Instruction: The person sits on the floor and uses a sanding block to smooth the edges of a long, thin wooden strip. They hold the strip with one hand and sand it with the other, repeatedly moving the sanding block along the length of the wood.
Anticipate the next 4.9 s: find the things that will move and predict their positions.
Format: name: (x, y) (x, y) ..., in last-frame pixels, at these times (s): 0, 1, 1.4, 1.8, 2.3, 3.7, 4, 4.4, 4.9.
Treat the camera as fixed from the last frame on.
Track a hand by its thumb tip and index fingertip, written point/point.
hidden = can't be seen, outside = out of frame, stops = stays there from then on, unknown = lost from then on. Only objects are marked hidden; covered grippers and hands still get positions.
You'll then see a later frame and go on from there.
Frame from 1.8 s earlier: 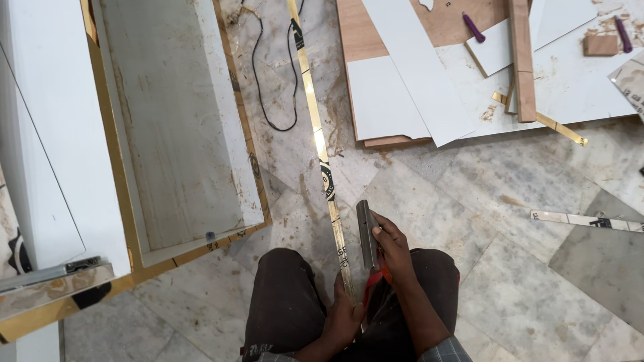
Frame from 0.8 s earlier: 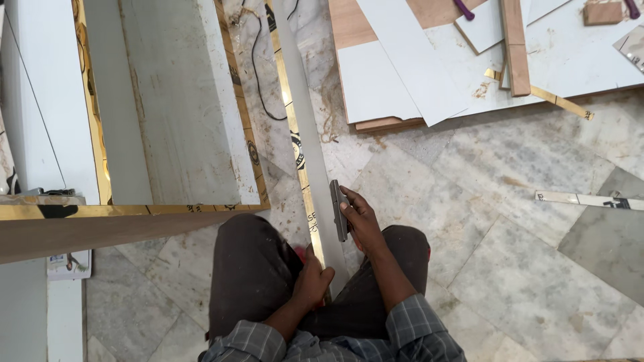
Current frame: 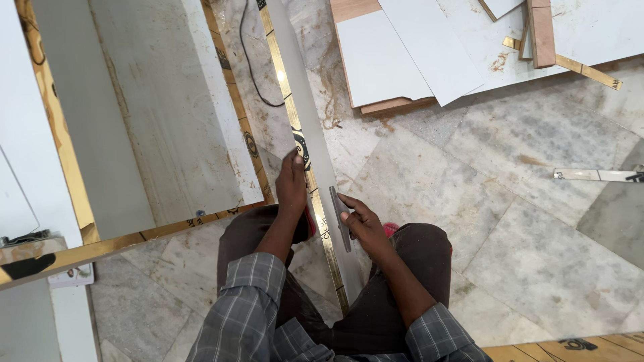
dark grey sanding block: (340, 218) (326, 177) (342, 224) (330, 170) (336, 216) (308, 142) (296, 88) (334, 246) (299, 98)
long white wooden panel with gold edge strip: (291, 103) (299, 105) (301, 105) (305, 105) (300, 109) (289, 111) stops
left hand: (299, 155)/(298, 147) (303, 149)/(300, 136) (303, 151)/(299, 133) (304, 152)/(304, 134) (297, 154)/(299, 138) (289, 160)/(291, 147) stops
right hand: (344, 214)/(340, 196) (329, 169)/(324, 158) (342, 209)/(335, 198) (333, 155)/(328, 145) (340, 209)/(334, 197) (305, 125)/(302, 114) (291, 64)/(287, 54) (335, 237)/(327, 220) (294, 77)/(289, 67)

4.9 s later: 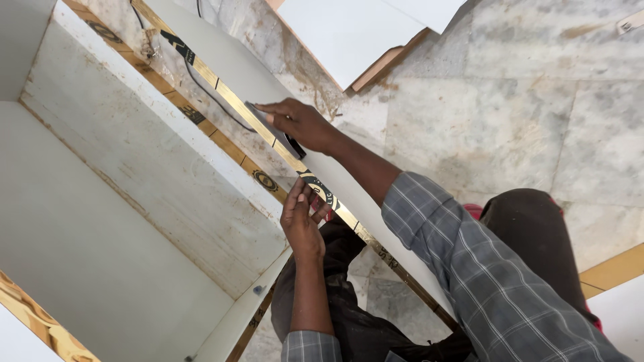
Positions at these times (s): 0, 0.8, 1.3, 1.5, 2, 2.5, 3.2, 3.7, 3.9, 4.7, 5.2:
dark grey sanding block: (276, 130) (316, 167) (299, 152) (377, 233) (287, 116) (333, 163) (271, 100) (318, 148) (403, 234) (246, 68) (315, 148)
long white wooden panel with gold edge strip: (278, 144) (279, 144) (280, 145) (281, 144) (294, 136) (297, 133) (297, 136) (293, 132) (294, 131) (301, 134) (292, 138)
left hand: (302, 195)/(302, 179) (306, 198)/(305, 182) (303, 192)/(298, 175) (308, 189)/(295, 167) (309, 176)/(304, 158) (300, 160)/(294, 140) (301, 160)/(290, 140) (296, 156)/(286, 138) (299, 157)/(287, 136) (304, 159)/(295, 141) (293, 159)/(287, 144)
right hand: (257, 113)/(246, 101) (310, 159)/(298, 144) (293, 143)/(291, 139) (376, 227)/(361, 210) (279, 102)/(272, 95) (333, 152)/(322, 143) (267, 86)/(257, 77) (314, 135)/(306, 122) (403, 225)/(388, 212) (236, 51)/(231, 46) (311, 134)/(304, 125)

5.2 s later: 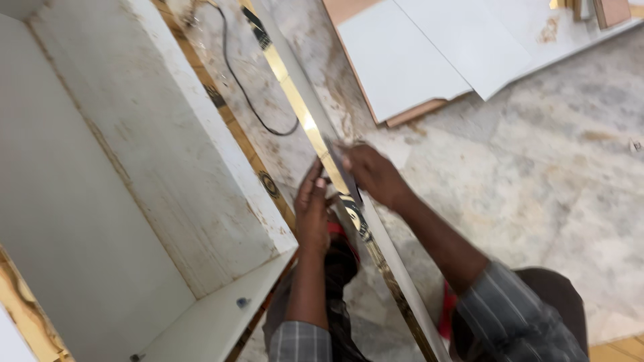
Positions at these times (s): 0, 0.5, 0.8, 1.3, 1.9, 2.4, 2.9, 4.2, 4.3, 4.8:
dark grey sanding block: (346, 174) (371, 247) (327, 180) (383, 281) (400, 309) (322, 177) (392, 295) (310, 147) (331, 154) (414, 243)
long white wooden panel with gold edge strip: (325, 157) (314, 159) (305, 160) (306, 160) (304, 163) (302, 159) (308, 160) (307, 163) (311, 163) (322, 162)
left hand: (322, 178)/(317, 160) (315, 184)/(307, 162) (304, 184)/(300, 161) (308, 186)/(304, 164) (302, 185)/(300, 165) (301, 185)/(300, 164) (305, 185)/(304, 165) (317, 192)/(303, 166) (337, 206)/(301, 169) (364, 259)/(370, 253)
right hand: (348, 160)/(340, 148) (376, 243)/(362, 223) (328, 169)/(316, 151) (380, 277)/(366, 252) (398, 305)/(383, 281) (323, 168)/(312, 149) (390, 291)/(377, 267) (314, 135)/(305, 118) (333, 142)/(325, 125) (422, 231)/(411, 217)

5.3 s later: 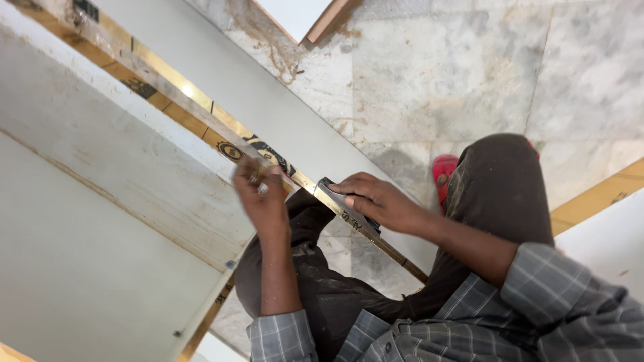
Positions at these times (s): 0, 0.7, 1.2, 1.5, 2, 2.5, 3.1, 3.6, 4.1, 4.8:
dark grey sanding block: (349, 206) (280, 142) (357, 213) (285, 153) (348, 210) (319, 132) (371, 226) (350, 204) (375, 225) (359, 209)
left hand: (276, 166)/(249, 154) (293, 179)/(297, 167) (284, 180)/(290, 167) (279, 179)/(283, 166) (277, 180)/(281, 168) (329, 211)/(327, 191) (324, 203)/(320, 200) (307, 193)/(313, 185) (303, 193)/(305, 177) (301, 190)/(306, 177)
right hand: (349, 199)/(333, 184) (278, 134)/(263, 123) (356, 210)/(340, 194) (280, 145)/(265, 133) (343, 207)/(326, 190) (319, 115)/(305, 104) (367, 221)/(349, 203) (345, 204)/(330, 182) (368, 223)/(355, 202) (355, 209)/(339, 188)

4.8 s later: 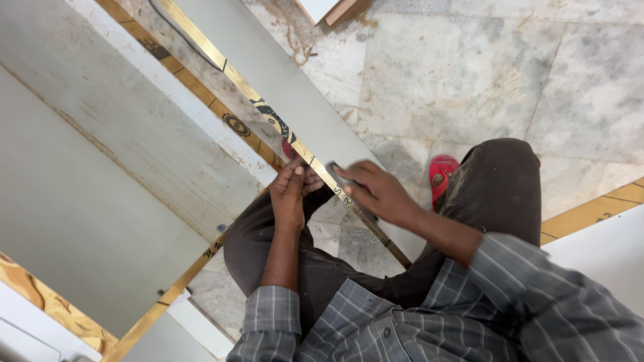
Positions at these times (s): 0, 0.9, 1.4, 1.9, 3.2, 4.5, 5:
dark grey sanding block: (352, 191) (308, 127) (372, 161) (374, 215) (272, 83) (304, 124) (214, 11)
long white wooden panel with gold edge strip: (227, 67) (227, 65) (227, 68) (228, 64) (241, 61) (249, 64) (249, 63)
left hand: (299, 167)/(306, 156) (299, 166)/(297, 152) (344, 204)/(352, 201) (309, 172)/(294, 152) (301, 154)/(298, 133) (244, 87)/(240, 61) (242, 86)/(236, 60)
right hand: (348, 190)/(336, 168) (303, 119)/(293, 100) (372, 149)/(364, 131) (370, 213)/(357, 193) (265, 70)/(256, 54) (300, 112)/(288, 96) outside

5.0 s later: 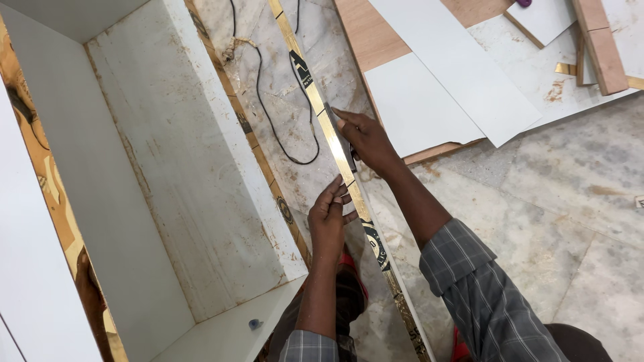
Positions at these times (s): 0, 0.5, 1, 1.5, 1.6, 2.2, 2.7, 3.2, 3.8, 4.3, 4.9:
dark grey sanding block: (341, 138) (390, 257) (347, 157) (377, 233) (357, 185) (395, 192) (439, 266) (432, 265) (430, 254) (395, 181) (374, 161)
left hand: (338, 198)/(340, 177) (338, 199)/(341, 178) (336, 200)/(339, 176) (334, 201)/(340, 181) (335, 200)/(341, 180) (370, 216)/(340, 174) (404, 313)/(368, 255) (372, 223)/(346, 204) (354, 172)/(326, 155) (363, 171)/(333, 154) (350, 179)/(329, 162)
right hand: (340, 123)/(334, 112) (391, 245)/(381, 227) (348, 144)/(341, 130) (378, 220)/(368, 200) (355, 170)/(349, 154) (401, 175)/(391, 166) (445, 249)/(435, 238) (441, 251)/(428, 238) (435, 235)/(425, 226) (400, 166)/(394, 158) (378, 145)/(369, 135)

